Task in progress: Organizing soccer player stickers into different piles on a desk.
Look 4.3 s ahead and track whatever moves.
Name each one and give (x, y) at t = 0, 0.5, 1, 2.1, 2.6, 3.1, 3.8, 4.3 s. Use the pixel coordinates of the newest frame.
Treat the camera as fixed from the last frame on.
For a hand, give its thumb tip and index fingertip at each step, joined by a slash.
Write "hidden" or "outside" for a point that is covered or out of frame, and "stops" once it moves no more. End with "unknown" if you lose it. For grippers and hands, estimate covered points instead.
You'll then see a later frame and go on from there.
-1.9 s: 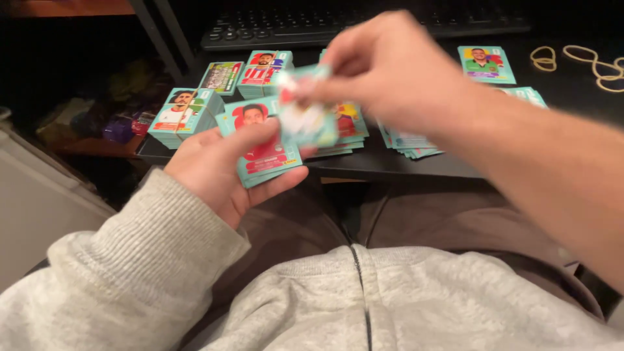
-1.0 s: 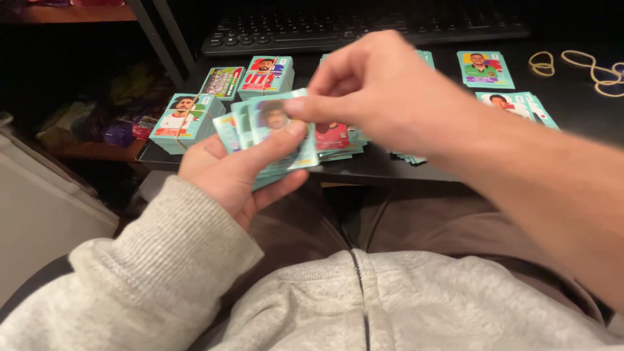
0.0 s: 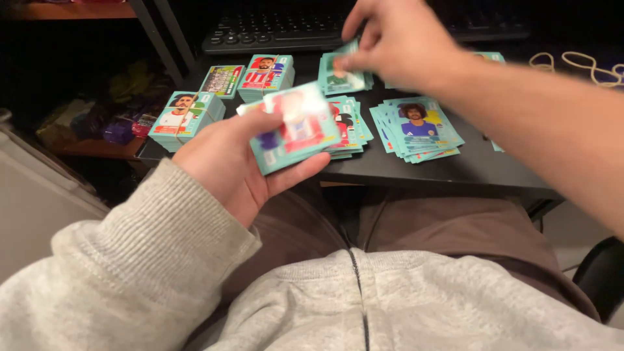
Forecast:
handful of teal soccer stickers: (289, 132) (256, 129) (269, 128) (288, 139) (284, 130) (295, 138) (290, 135) (258, 140)
red-and-white jersey player sticker: (303, 119) (340, 93) (343, 120) (343, 120) (343, 120) (343, 120) (343, 120) hidden
blue-jersey player sticker: hidden (268, 124) (325, 59) (505, 120) stops
bearded white-jersey player sticker: hidden hidden (272, 125) (439, 88) (489, 68) (473, 69) (336, 69) (336, 69)
bearded red-jersey player sticker: hidden hidden hidden (297, 136) (296, 124) (308, 134) (307, 127) (338, 116)
left hand: (272, 114)/(293, 113) (275, 114)/(274, 109) (276, 103)/(290, 99) (306, 127)/(313, 126) (282, 110)/(296, 110) (298, 126)/(305, 127) (297, 125)/(306, 124) (271, 126)/(273, 129)
right hand: (342, 70)/(351, 44) (358, 75)/(353, 55) (345, 92)/(355, 85) (438, 80)/(429, 69) (507, 53)/(500, 39) (485, 51)/(479, 49) (349, 49)/(359, 52) (343, 106)/(345, 79)

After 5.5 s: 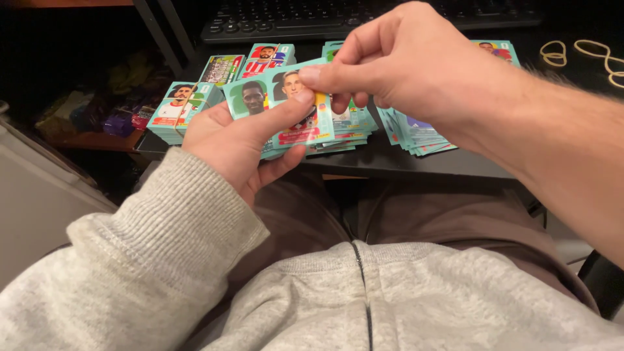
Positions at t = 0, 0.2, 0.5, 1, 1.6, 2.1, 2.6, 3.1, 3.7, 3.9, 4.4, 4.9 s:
handful of teal soccer stickers: (271, 112) (271, 112) (280, 111) (283, 116) (263, 116) (273, 115) (252, 125) (254, 132) (268, 110) (270, 111) (243, 131) hidden
blond player sticker: (300, 103) (307, 106) (396, 35) (411, 67) (411, 67) (411, 67) hidden hidden hidden hidden hidden hidden
green-and-red player sticker: hidden hidden (302, 103) (317, 68) hidden hidden hidden hidden hidden hidden hidden hidden
green-jersey player sticker: (250, 102) (252, 104) (251, 105) (284, 112) (272, 104) (337, 48) (336, 52) (334, 58) hidden hidden hidden hidden
orange-jersey player sticker: hidden hidden hidden hidden hidden (273, 113) (321, 80) hidden hidden hidden hidden hidden
dark red-jersey player sticker: hidden hidden hidden hidden hidden hidden (252, 124) (328, 109) (331, 114) (331, 114) hidden hidden
white-jersey sticker with green backdrop: hidden hidden hidden hidden hidden hidden hidden (254, 130) (344, 61) (340, 73) hidden hidden
red-jersey sticker with red backdrop: hidden hidden hidden hidden hidden hidden hidden hidden (277, 105) (286, 106) (327, 120) hidden
player sticker with red-green backdrop: hidden hidden hidden hidden hidden hidden hidden hidden (238, 99) (242, 102) (272, 121) (350, 119)
player sticker with blue-red backdrop: hidden hidden hidden hidden hidden hidden hidden hidden hidden hidden (229, 114) (304, 101)
left hand: (299, 98)/(294, 100) (304, 100)/(296, 104) (300, 99)/(295, 105) (297, 96)/(312, 97) (289, 96)/(292, 94) (280, 93)/(292, 93) (262, 108)/(273, 103) (266, 119)/(276, 117) (279, 99)/(284, 105) (286, 104)/(284, 105) (269, 121)/(272, 118) (300, 102)/(309, 110)
right hand: (312, 81)/(333, 102) (319, 83)/(337, 102) (412, 18)/(433, 45) (330, 47)/(337, 59) (297, 76)/(313, 85) (343, 33)/(340, 23) (329, 64)/(332, 60) (335, 90)/(332, 68) (345, 55)/(357, 38) (297, 50)/(310, 68) (282, 100)/(297, 111) (307, 81)/(331, 100)

